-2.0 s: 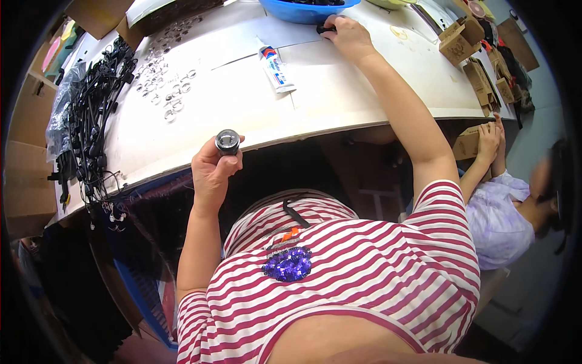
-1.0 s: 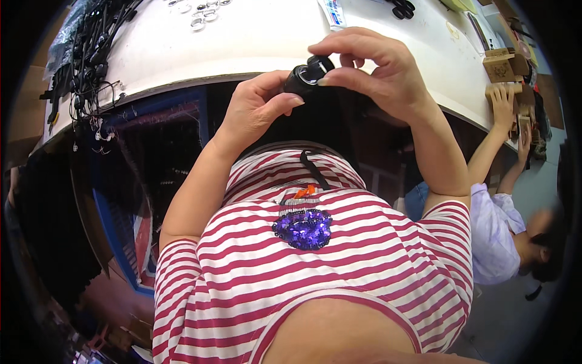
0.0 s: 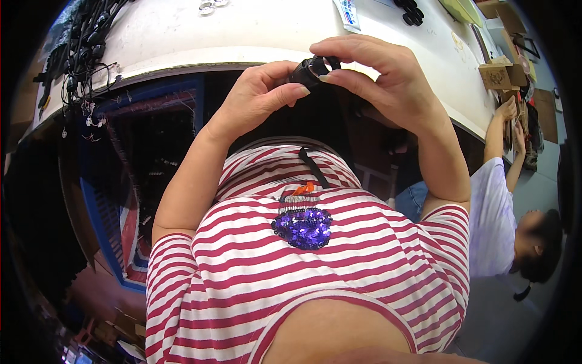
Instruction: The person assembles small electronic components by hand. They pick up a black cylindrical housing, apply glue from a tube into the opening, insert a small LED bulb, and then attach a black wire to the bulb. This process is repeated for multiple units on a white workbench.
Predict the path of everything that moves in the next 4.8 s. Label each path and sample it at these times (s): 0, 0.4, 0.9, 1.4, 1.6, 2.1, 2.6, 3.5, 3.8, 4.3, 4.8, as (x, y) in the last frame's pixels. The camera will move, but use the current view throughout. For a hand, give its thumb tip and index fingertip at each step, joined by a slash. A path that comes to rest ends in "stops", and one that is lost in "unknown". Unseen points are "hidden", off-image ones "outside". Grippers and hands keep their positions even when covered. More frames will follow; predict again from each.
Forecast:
black gooseneck lamp with cord: (303, 75) (304, 79) (306, 81) (305, 82) (303, 82) (304, 74) (270, 80) (503, 58) (465, 54) stops
black plastic ring cap: (326, 66) (322, 73) (325, 74) (328, 76) (325, 73) (324, 61) (209, 17) (483, 44) (470, 34) (450, 22) (450, 22)
left hand: (306, 92)/(311, 81) (306, 94)/(314, 86) (311, 95)/(317, 84) (314, 98)/(317, 86) (316, 98)/(315, 85) (316, 88)/(311, 73) (218, 25)/(244, 22) (229, 60)/(238, 45) (220, 67)/(228, 51) (210, 70)/(214, 61) (74, 51)/(64, 61)
right hand: (332, 76)/(320, 48) (328, 86)/(313, 53) (323, 96)/(325, 62) (322, 100)/(342, 72) (318, 93)/(335, 68) (315, 76)/(330, 59) (299, 122)/(303, 138) unknown

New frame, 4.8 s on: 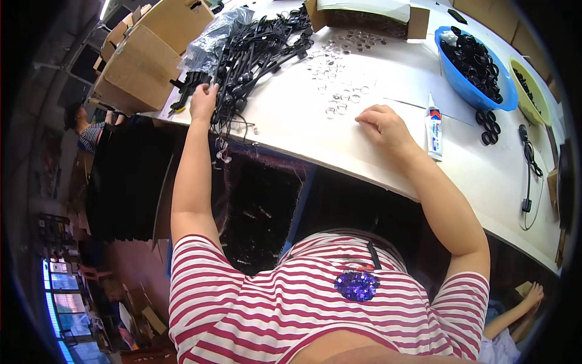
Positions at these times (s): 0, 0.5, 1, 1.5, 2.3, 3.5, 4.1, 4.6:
black gooseneck lamp with cord: hidden (192, 42) (140, 58) (252, 150) (350, 204) (348, 208) (341, 205) (352, 215)
left hand: (216, 85)/(206, 87) (195, 56)/(201, 57) (148, 71)/(155, 65) (200, 171)/(207, 166) (290, 171)/(326, 155) (355, 215)/(360, 196) (348, 217)/(355, 193) (340, 206)/(340, 195)
right hand: (364, 124)/(360, 121) (365, 126)/(360, 123) (365, 122)/(362, 119) (371, 116)/(326, 106) (363, 228)/(363, 236) (369, 219)/(373, 187) (381, 235)/(380, 209) (353, 218)/(356, 216)

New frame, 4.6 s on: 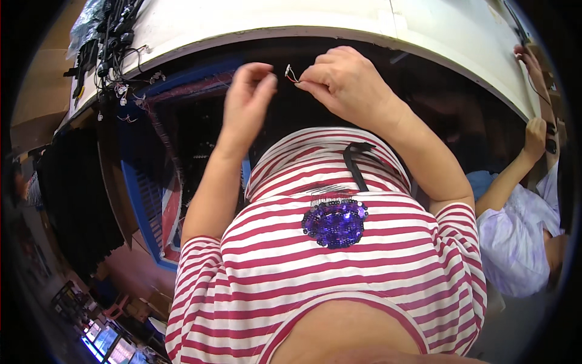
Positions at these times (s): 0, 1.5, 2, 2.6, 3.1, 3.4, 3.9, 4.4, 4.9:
black gooseneck lamp with cord: (301, 84) (315, 85) (320, 92) (323, 83) (323, 81) (322, 85) (326, 87) (257, 54) (260, 47)
white glue tube: outside outside outside outside outside outside outside outside (331, 27)
left hand: (282, 82)/(277, 70) (302, 83)/(307, 84) (312, 90)/(314, 91) (314, 82)/(316, 84) (315, 79)/(318, 85) (314, 86)/(316, 90) (335, 104)/(330, 72) (282, 45)/(282, 46) (293, 43)/(289, 36)
right hand: (305, 86)/(308, 83) (326, 87)/(321, 82) (329, 91)/(325, 84) (334, 91)/(334, 82) (336, 90)/(335, 84) (333, 91)/(331, 84) (334, 58)/(331, 57) outside (328, 4)/(333, 8)

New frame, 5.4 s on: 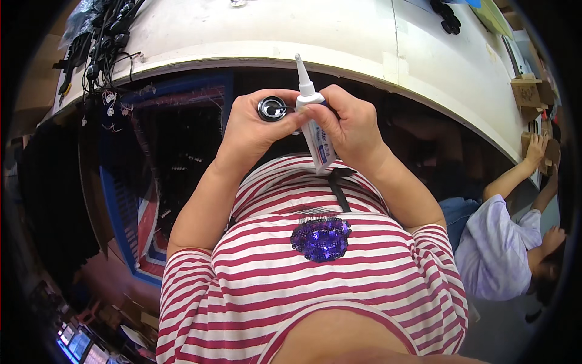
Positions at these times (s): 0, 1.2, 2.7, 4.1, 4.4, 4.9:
black gooseneck lamp with cord: (272, 109) (291, 129) (289, 129) (306, 108) (298, 97) (293, 61)
white glue tube: (314, 123) (378, 165) (373, 166) (388, 21) (388, 5) (388, 5)
left hand: (307, 114)/(303, 100) (305, 149)/(306, 127) (295, 143)/(299, 134) (315, 123)/(320, 98) (312, 118)/(315, 79) (326, 75)/(319, 24)
right hand: (304, 110)/(319, 109) (371, 135)/(365, 149) (343, 126)/(353, 167) outside/(385, 9) (371, 9)/(375, 10) (305, 135)/(300, 132)

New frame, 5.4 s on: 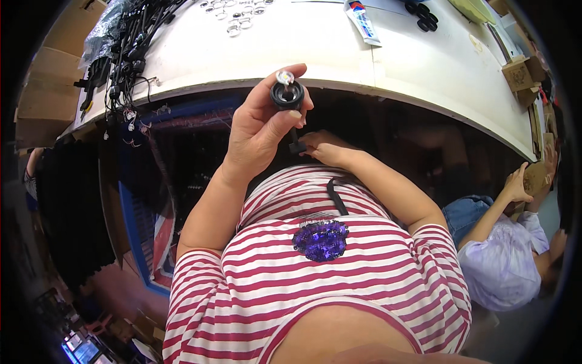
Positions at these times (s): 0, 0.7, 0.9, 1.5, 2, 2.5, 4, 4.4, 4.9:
black gooseneck lamp with cord: (288, 96) (257, 109) (248, 113) (253, 97) (291, 89) (291, 99) (305, 110) (308, 123) (311, 129)
small clear lens: outside (267, 3) (267, 5) (286, 40) (288, 86) (306, 89) (297, 112) hidden hidden
black plastic ring cap: hidden hidden hidden hidden hidden hidden (327, 99) (317, 119) (324, 128)
left hand: (300, 115)/(300, 68) (266, 121)/(266, 92) (257, 124)/(258, 91) (242, 105)/(273, 87) (296, 104)/(304, 93) (297, 114)/(306, 101) (305, 127)/(308, 112) (310, 138)/(315, 123) (324, 146)/(323, 127)
right hand: (304, 151)/(298, 150) (278, 32)/(275, 25) (275, 9)/(278, 6) (291, 50)/(296, 45) (311, 83)/(298, 68) (387, 34)/(385, 20) (340, 107)/(328, 81) (329, 132)/(315, 105) (329, 148)/(337, 115)

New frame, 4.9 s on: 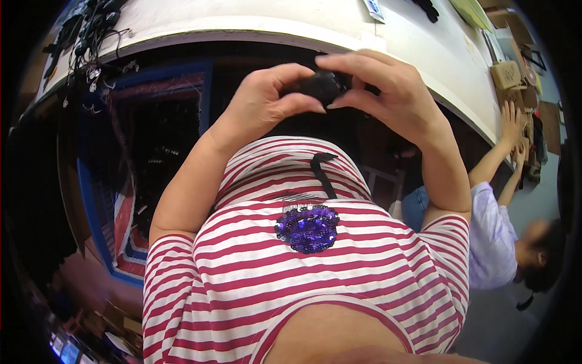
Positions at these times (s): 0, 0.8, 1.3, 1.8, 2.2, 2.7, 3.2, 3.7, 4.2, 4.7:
black gooseneck lamp with cord: (307, 87) (302, 80) (307, 81) (210, 88) (224, 86) (186, 66) (447, 25) (473, 53) (481, 54) (481, 54)
black plastic ring cap: (327, 86) (320, 75) (328, 77) (187, 21) (195, 16) (99, 9) outside (470, 32) (477, 20) (477, 20)
left hand: (321, 107)/(321, 88) (313, 98)/(309, 75) (316, 99)/(311, 76) (175, 34)/(223, 26) (187, 33)/(218, 24) (101, 35)/(134, 4) (266, 27)/(272, 8) (225, 43)/(230, 31) (92, 18)/(87, 18) (90, 29)/(86, 32)
right hand: (332, 107)/(343, 73) (323, 90)/(333, 71) (325, 87)/(336, 74) (296, 111)/(283, 92) (292, 109)/(285, 100) (303, 97)/(299, 109) (455, 76)/(442, 62) (477, 64)/(479, 65) outside outside

